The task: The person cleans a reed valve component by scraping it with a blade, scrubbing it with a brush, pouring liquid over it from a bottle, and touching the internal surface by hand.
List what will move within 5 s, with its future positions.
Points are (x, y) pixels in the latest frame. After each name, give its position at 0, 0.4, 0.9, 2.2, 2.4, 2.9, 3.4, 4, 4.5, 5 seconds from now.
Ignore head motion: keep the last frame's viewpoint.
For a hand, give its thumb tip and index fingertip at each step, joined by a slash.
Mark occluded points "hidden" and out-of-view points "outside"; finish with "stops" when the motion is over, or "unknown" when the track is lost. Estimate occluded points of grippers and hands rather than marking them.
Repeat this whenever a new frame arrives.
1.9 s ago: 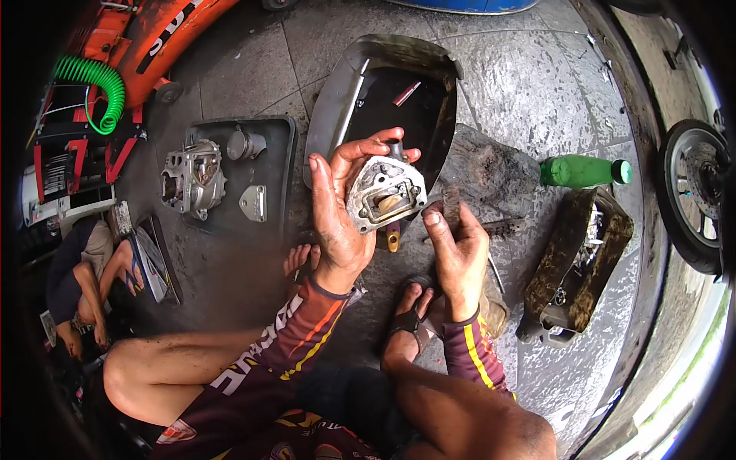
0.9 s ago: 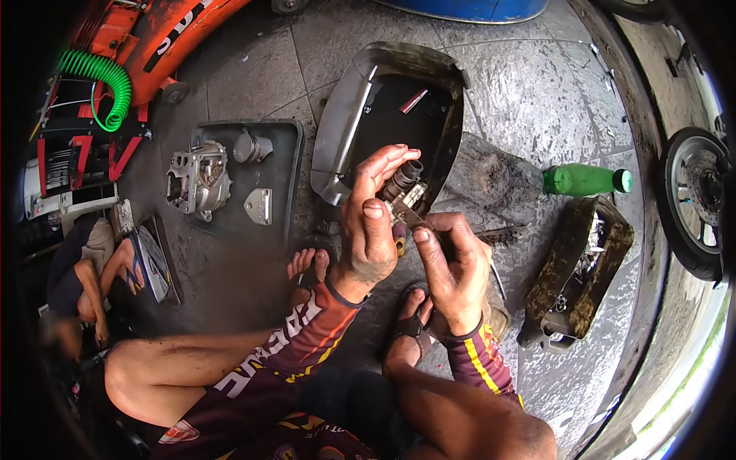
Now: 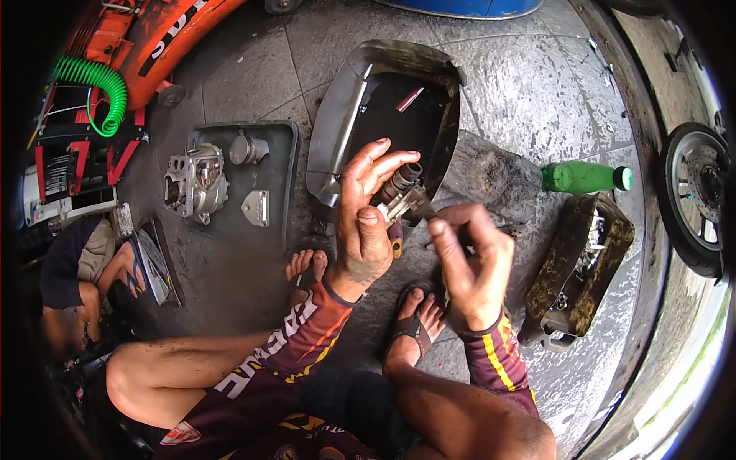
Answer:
silver metal reed valve cover: (398, 198) (397, 199) (373, 185) (383, 212) (389, 213) (389, 211) (390, 211) (385, 215) (374, 211) (377, 209)
flat rusty scraper blade: (427, 210) (433, 188) (511, 212) (430, 211) (432, 220) (428, 215) (421, 226) (444, 214) (415, 210) (448, 193)
left hand: (366, 221)/(383, 138) (362, 212)/(379, 138) (340, 162)/(379, 142) (328, 209)/(342, 142) (343, 214)/(353, 145) (343, 205)/(339, 143) (352, 207)/(341, 141) (348, 213)/(331, 144) (336, 205)/(323, 148) (331, 199)/(326, 144)
right hand: (434, 222)/(442, 222) (440, 201)/(446, 206) (511, 221)/(506, 222) (435, 235)/(440, 204) (434, 243)/(440, 213) (431, 235)/(437, 209) (431, 245)/(436, 217) (445, 239)/(450, 211) (417, 231)/(429, 199) (448, 211)/(450, 187)

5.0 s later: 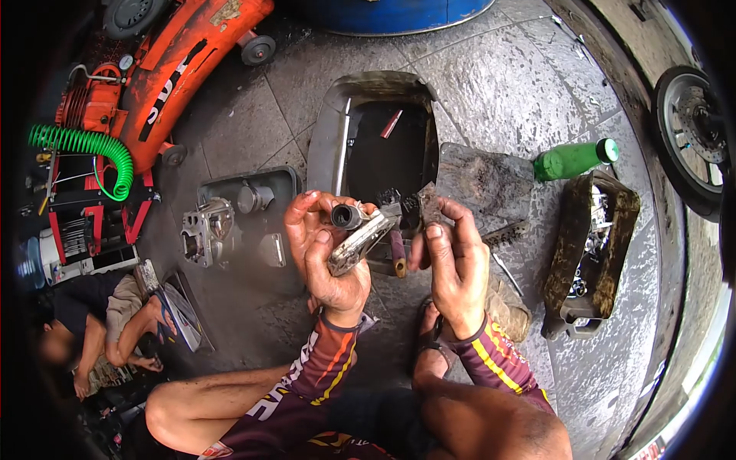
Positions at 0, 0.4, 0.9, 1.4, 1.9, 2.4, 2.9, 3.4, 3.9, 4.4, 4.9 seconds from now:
silver metal reed valve cover: (362, 237) (354, 227) (365, 226) (369, 219) (369, 221) (379, 223) (382, 222) (385, 227) (387, 229) (393, 237) (391, 234)
flat rusty scraper blade: (429, 209) (414, 230) (403, 246) (411, 210) (429, 212) (434, 201) (432, 208) (412, 200) (420, 201) (408, 221) (402, 226)
left hand: (321, 236)/(308, 189) (312, 192)/(357, 172) (321, 184)/(375, 177) (324, 195)/(368, 177) (321, 199)/(359, 182) (326, 203)/(362, 184) (329, 206)/(363, 186) (323, 209)/(366, 177) (344, 202)/(378, 176) (340, 196)/(401, 183) (340, 198)/(396, 182)
right hand: (432, 226)/(431, 203) (426, 226)/(428, 213) (418, 246)/(415, 228) (415, 220)/(421, 208) (428, 214)/(436, 209) (445, 189)/(455, 185) (435, 207)/(446, 203) (422, 207)/(427, 199) (425, 209)/(428, 194) (411, 217)/(421, 211) (409, 224)/(421, 222)

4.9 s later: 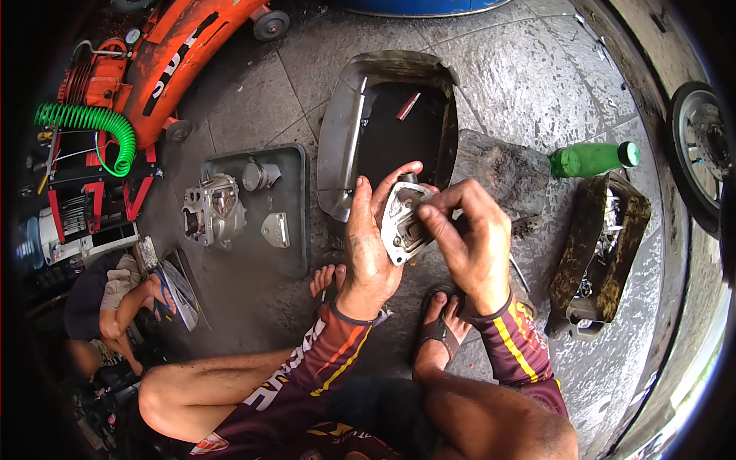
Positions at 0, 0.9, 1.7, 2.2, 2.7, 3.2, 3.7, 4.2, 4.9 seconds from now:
flat rusty scraper blade: (421, 212) (415, 198) (407, 209) (412, 203) (424, 200) (428, 198) (452, 191) (421, 215) (422, 206)
left hand: (355, 177)/(414, 165) (347, 188)/(392, 157) (338, 196)/(379, 157) (343, 194)/(383, 158) (340, 191)/(390, 155) (348, 185)/(406, 155) (343, 183)/(406, 156) (346, 213)/(378, 166) (347, 203)/(379, 165)
right hand: (429, 210)/(441, 209) (423, 207)/(437, 210) (418, 210)/(430, 213) (419, 212)/(433, 213) (432, 209)/(444, 210) (437, 208)/(449, 202) (456, 202)/(469, 201) (425, 225)/(440, 226) (428, 215)/(443, 217)

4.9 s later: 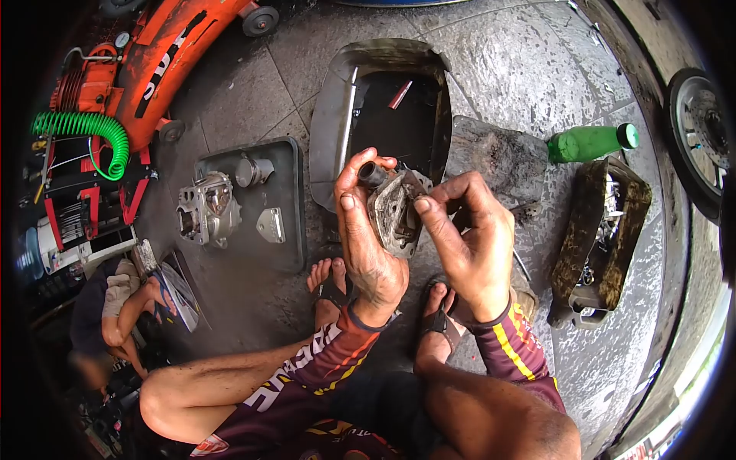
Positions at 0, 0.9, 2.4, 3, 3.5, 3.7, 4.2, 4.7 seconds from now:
silver metal reed valve cover: (397, 210) (395, 207) (399, 212) (401, 213) (399, 212) (399, 211) (409, 196) (414, 198)
flat rusty scraper blade: (415, 192) (399, 208) (407, 205) (417, 199) (399, 219) (443, 186) (415, 207) (454, 173)
left hand: (337, 192)/(369, 151) (334, 192)/(368, 148) (321, 174)/(397, 151) (323, 172)/(404, 152) (320, 172)/(404, 152) (347, 161)/(406, 150) (425, 219)/(389, 136) (420, 220)/(365, 126)
right hand: (422, 201)/(438, 203) (408, 224)/(424, 223) (421, 221)/(430, 210) (429, 208)/(439, 201) (410, 230)/(422, 222) (442, 190)/(449, 188) (434, 220)/(450, 211) (471, 187)/(482, 184)

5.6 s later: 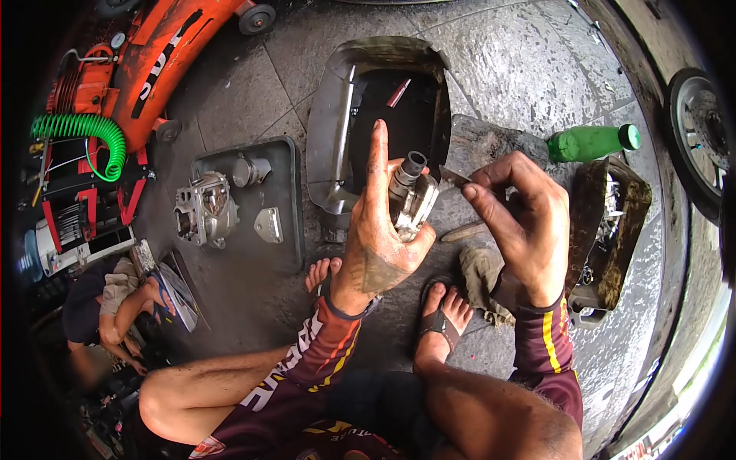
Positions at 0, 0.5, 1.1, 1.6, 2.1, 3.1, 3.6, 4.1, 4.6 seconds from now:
silver metal reed valve cover: (414, 198) (412, 197) (412, 198) (408, 198) (415, 199) (410, 197) (406, 196) (404, 200) (406, 214)
flat rusty scraper blade: (455, 178) (440, 186) (433, 204) (439, 191) (457, 166) (430, 195) (406, 226) (455, 168) (444, 215)
left hand: (412, 218)/(375, 123) (416, 222)/(372, 127) (412, 216)/(372, 125) (414, 217)/(372, 128) (415, 221)/(376, 127) (419, 222)/(379, 129) (418, 221)/(370, 130) (414, 217)/(368, 127) (416, 229)/(343, 128)
right hand: (471, 192)/(484, 188) (462, 202)/(472, 194) (453, 214)/(464, 206) (460, 199)/(470, 194) (468, 177)/(479, 178) (449, 204)/(462, 200) (426, 233)/(433, 226) (465, 183)/(478, 184) (458, 227)/(467, 221)

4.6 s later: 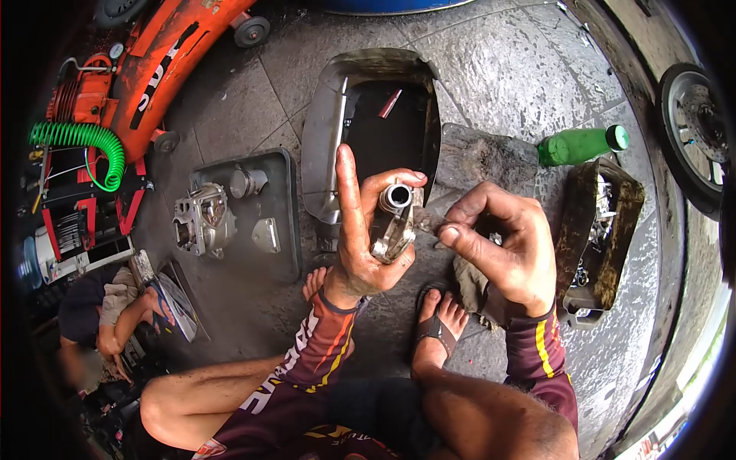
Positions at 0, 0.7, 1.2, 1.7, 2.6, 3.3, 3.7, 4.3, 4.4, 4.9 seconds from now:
silver metal reed valve cover: (396, 222) (397, 222) (392, 222) (389, 221) (391, 222) (393, 211) (389, 189) (404, 227) stops
flat rusty scraper blade: (431, 222) (434, 206) (421, 244) (434, 214) (426, 222) (454, 203) (433, 221) (426, 199) (415, 221) (409, 237)
left hand: (406, 236)/(334, 142) (410, 239)/(343, 141) (403, 242)/(336, 141) (402, 239)/(332, 140) (404, 235)/(334, 139) (354, 177)/(406, 166) (354, 186)/(373, 164) (395, 181)/(407, 194) (397, 180)/(407, 193) (390, 177)/(400, 193)
right hand: (445, 232)/(453, 227) (444, 224)/(457, 218) (438, 249)/(446, 237) (440, 237)/(454, 226) (436, 238)/(446, 229) (455, 216)/(460, 215) (435, 230)/(442, 229) (440, 208)/(448, 203) (429, 229)/(436, 220) (425, 245)/(431, 236)

